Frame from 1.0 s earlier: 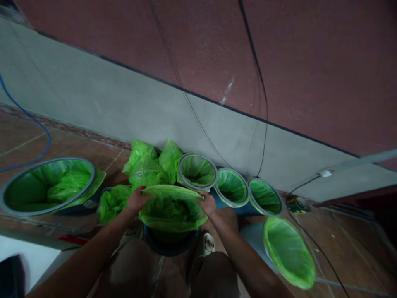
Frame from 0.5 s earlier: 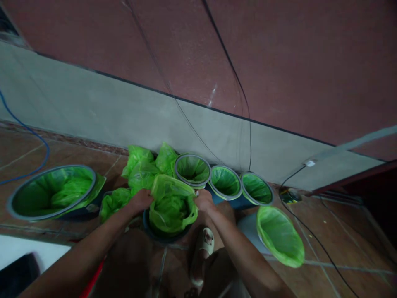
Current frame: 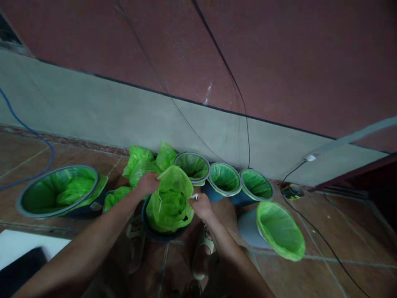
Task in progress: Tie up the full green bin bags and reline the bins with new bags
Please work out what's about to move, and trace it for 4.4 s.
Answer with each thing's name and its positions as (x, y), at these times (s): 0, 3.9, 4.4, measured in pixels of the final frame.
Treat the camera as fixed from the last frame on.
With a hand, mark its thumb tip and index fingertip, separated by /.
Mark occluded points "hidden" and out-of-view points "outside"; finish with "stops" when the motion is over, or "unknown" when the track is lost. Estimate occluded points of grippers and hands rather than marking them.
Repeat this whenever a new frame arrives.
green drawstring bin bag: (171, 203) (173, 208) (176, 210)
left hand: (157, 184)/(158, 187) (162, 201)/(161, 204) (167, 212)/(168, 215)

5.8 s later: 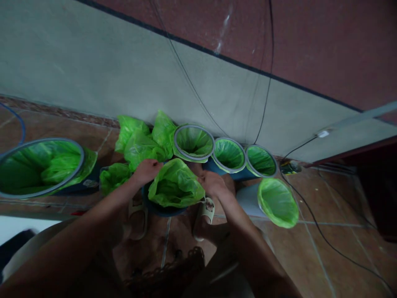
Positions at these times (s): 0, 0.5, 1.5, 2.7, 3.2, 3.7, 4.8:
left hand: (163, 164)/(160, 173) (161, 166)/(161, 172) (188, 179)/(191, 167) (183, 157)/(184, 167) (184, 162)/(183, 173) (178, 158)/(179, 164) (179, 170)/(187, 168)
right hand: (196, 180)/(199, 178) (205, 190)/(203, 191) (192, 168)/(186, 163) (191, 161)/(190, 164) (201, 155)/(199, 161) (184, 169)/(186, 175) (184, 161)/(180, 169)

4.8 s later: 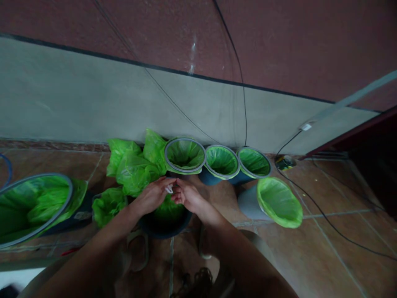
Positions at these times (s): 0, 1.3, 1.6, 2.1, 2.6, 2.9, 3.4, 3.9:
right hand: (175, 178)/(172, 187) (187, 186)/(186, 180) (182, 182)/(182, 180) (180, 187)/(174, 170) (180, 184)/(176, 187) (182, 192)/(178, 195) (182, 195)/(178, 198) (176, 192)/(175, 198)

